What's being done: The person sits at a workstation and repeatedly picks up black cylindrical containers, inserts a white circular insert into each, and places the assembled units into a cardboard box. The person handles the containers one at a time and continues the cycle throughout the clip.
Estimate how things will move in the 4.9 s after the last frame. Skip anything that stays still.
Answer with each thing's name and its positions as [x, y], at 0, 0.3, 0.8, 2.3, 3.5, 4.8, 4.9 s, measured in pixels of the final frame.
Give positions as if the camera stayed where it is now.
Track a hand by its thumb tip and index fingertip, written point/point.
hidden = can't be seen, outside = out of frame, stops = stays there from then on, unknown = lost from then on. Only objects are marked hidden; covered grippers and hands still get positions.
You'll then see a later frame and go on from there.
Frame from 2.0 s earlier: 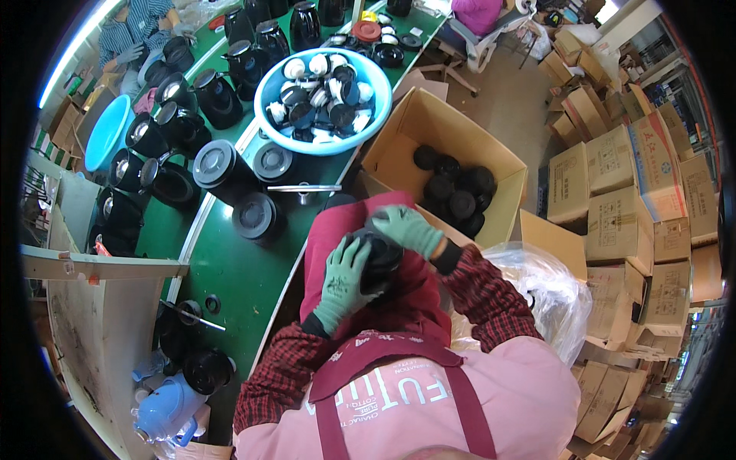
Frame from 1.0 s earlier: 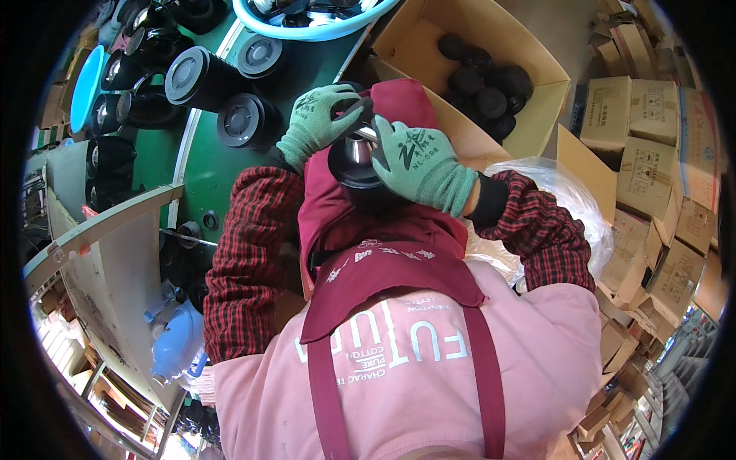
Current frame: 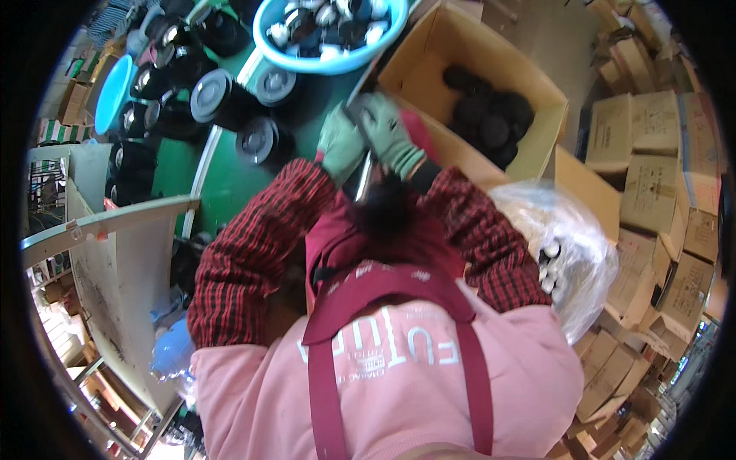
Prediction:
black thermos jug: [384, 209] [362, 212] [363, 205] [373, 204] [258, 202] [223, 208] [223, 208]
metal T-handle wrench: [367, 172] [345, 182] [347, 175] [336, 101] [312, 110] stops
black and white screw stopper: hidden hidden hidden hidden [317, 53] [279, 205] [273, 205]
left hand: [362, 118]/[355, 111] [361, 173]/[347, 170] [339, 180]/[351, 167] [378, 250]/[372, 199] [239, 225]/[238, 206] [294, 226]/[246, 188] [280, 224]/[231, 191]
right hand: [354, 123]/[356, 117] [318, 134]/[330, 137] [350, 180]/[365, 164] [350, 120]/[362, 112] [310, 65]/[310, 50] [301, 200]/[280, 213] [294, 201]/[280, 205]

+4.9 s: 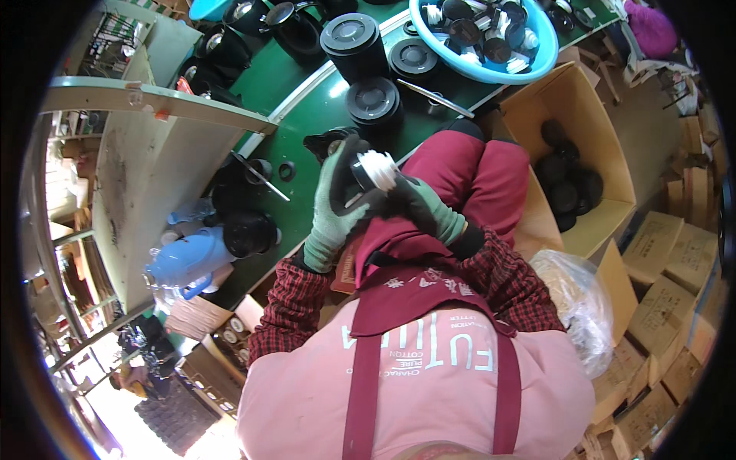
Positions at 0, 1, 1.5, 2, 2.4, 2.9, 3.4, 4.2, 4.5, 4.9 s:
black thermos jug: [329, 147] [351, 155] [358, 160] [353, 154] [346, 157] [348, 168] [288, 73] [293, 32] stops
black and white screw stopper: [374, 171] [341, 139] [350, 159] [343, 145] [335, 150] [335, 161] [271, 67] [274, 14] stops
black thermos jug: [219, 89] [219, 89] [219, 89] [219, 89] [219, 89] [219, 89] [219, 89] [219, 89] [210, 93] [255, 62]
left hand: [377, 194]/[342, 137] [348, 151]/[327, 121] [356, 166]/[365, 145] [332, 169]/[334, 125] [335, 176]/[325, 124] [337, 189]/[345, 139] [284, 84]/[266, 50] [298, 67]/[269, 57] [241, 84]/[214, 86] [271, 88]/[278, 74]
right hand: [393, 178]/[374, 173] [365, 167]/[369, 143] [366, 166]/[369, 141] [369, 164]/[368, 141] [366, 164]/[364, 140] [373, 154]/[363, 140] [384, 195]/[383, 181] [396, 199]/[390, 190] stops

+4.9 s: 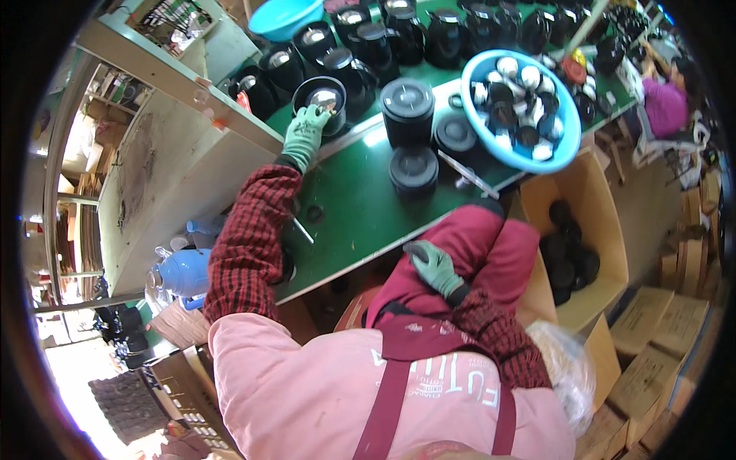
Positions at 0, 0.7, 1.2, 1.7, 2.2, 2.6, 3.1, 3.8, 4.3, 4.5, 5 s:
black thermos jug: [321, 105] [421, 263] [421, 278] [397, 267] [352, 263] [389, 261] [412, 268] [438, 277] [448, 284] [442, 279] [461, 281]
round black base cap: [413, 167] [413, 167] [413, 167] [413, 167] [409, 164] [441, 243] [463, 259] [483, 258] [483, 269] [488, 258] [496, 260]
left hand: [317, 129]/[326, 117] [351, 268]/[369, 224] [378, 287]/[387, 251] [373, 274]/[380, 251] [367, 280]/[359, 251] [380, 277]/[391, 264] [373, 284]/[380, 264] [372, 267]/[374, 237] [382, 270]/[391, 237] [375, 252]/[386, 229] [402, 268]/[405, 231]
right hand: [411, 257]/[407, 249] [442, 280]/[449, 260] [480, 281]/[467, 268] [445, 260]/[438, 242] [387, 180]/[420, 137] [426, 280]/[443, 206] [456, 282]/[464, 224] [481, 269]/[472, 226] [477, 253]/[461, 234] [486, 270]/[489, 229] [478, 262]/[486, 226]

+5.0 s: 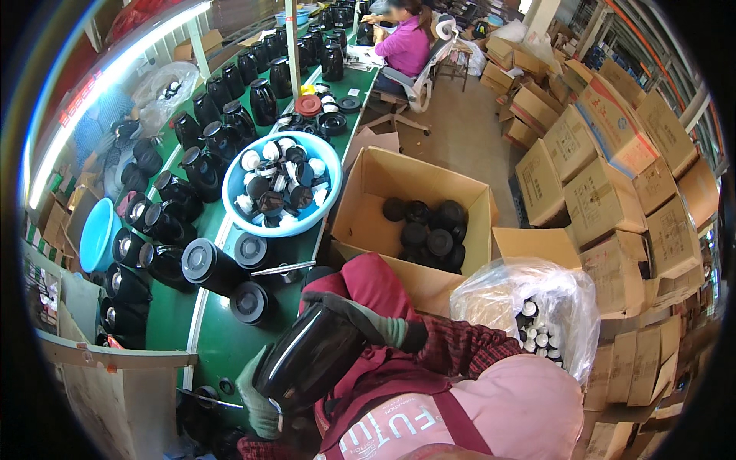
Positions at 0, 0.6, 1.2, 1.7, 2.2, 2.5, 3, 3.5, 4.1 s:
metal T-handle wrench: [286, 269] [286, 269] [286, 269] [286, 269] [286, 269] [281, 273] [332, 295] [337, 293] [328, 319]
black thermos jug: [311, 354] [315, 352] [350, 323] [355, 334] [358, 323] [354, 330] [351, 326] [352, 324] [344, 340]
round black base cap: [336, 312] [351, 322] hidden hidden [351, 305] [348, 322] [341, 314] [349, 315] [338, 334]
left hand: [288, 377]/[267, 352] [289, 367]/[276, 342] [361, 371]/[321, 330] [383, 366]/[343, 343] [367, 350]/[334, 309] [366, 349]/[342, 310] [321, 312]/[305, 280] [330, 309]/[321, 295] [318, 290]/[324, 286]
right hand: [330, 324]/[309, 297] [341, 313]/[318, 305] [355, 328]/[346, 304] [361, 336]/[344, 314] [359, 309]/[341, 291] [303, 271]/[299, 259] [361, 290]/[343, 279] [348, 296]/[333, 288] [341, 333]/[330, 334]

